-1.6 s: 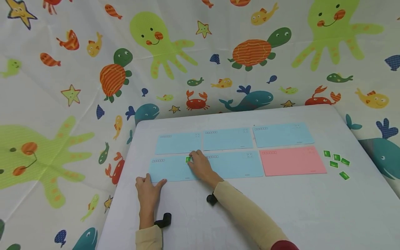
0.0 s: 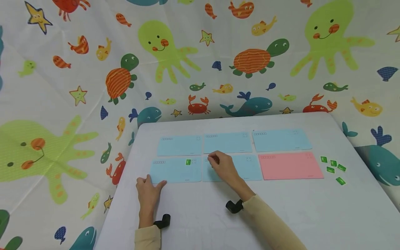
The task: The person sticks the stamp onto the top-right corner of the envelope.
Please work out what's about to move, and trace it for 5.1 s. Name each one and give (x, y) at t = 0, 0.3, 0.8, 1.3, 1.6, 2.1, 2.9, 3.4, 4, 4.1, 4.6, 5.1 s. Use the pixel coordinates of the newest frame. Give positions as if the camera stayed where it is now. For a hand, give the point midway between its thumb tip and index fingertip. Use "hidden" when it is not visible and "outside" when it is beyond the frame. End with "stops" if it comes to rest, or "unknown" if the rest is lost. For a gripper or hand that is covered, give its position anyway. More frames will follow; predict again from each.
left hand: (151, 180) (152, 180) (152, 179) (152, 180) (152, 180) (153, 181) (158, 185) (169, 181) (180, 179) (181, 179) (189, 177) (196, 176)
right hand: (205, 158) (209, 157) (213, 160) (222, 161) (225, 161) (229, 162) (238, 164) (241, 165) (241, 166) unknown

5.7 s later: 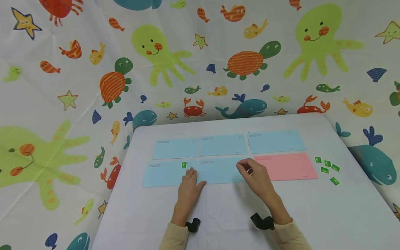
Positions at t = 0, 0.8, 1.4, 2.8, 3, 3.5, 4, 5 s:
right hand: (235, 166) (243, 166) (251, 164) (265, 165) (266, 164) (274, 164) (286, 164) (296, 165)

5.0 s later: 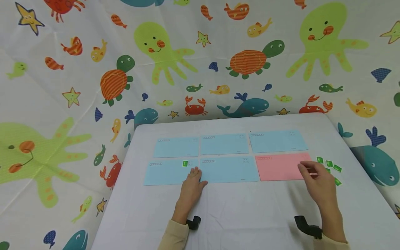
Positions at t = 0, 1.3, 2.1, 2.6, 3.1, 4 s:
right hand: (299, 165) (319, 168) (339, 166) (344, 168) (343, 173) (337, 177)

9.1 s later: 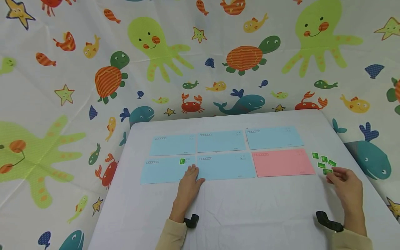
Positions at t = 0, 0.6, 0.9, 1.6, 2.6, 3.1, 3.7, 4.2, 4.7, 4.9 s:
green postage stamp: (327, 172) (319, 167) (318, 167) (314, 163) (304, 158) (300, 157) (293, 155) (286, 153) (277, 152) (273, 150)
right hand: (330, 171) (321, 167) (320, 167) (314, 164) (306, 160) (301, 159) (294, 157) (286, 155) (278, 152) (274, 151)

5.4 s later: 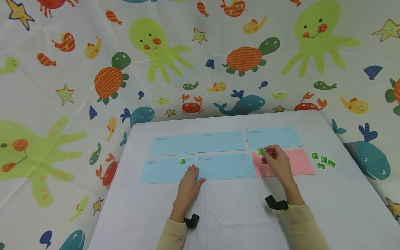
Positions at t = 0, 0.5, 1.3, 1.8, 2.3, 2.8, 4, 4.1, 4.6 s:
green postage stamp: (261, 151) (254, 151) (244, 151) (239, 154) (237, 157) stops
right hand: (261, 151) (254, 151) (243, 151) (239, 154) stops

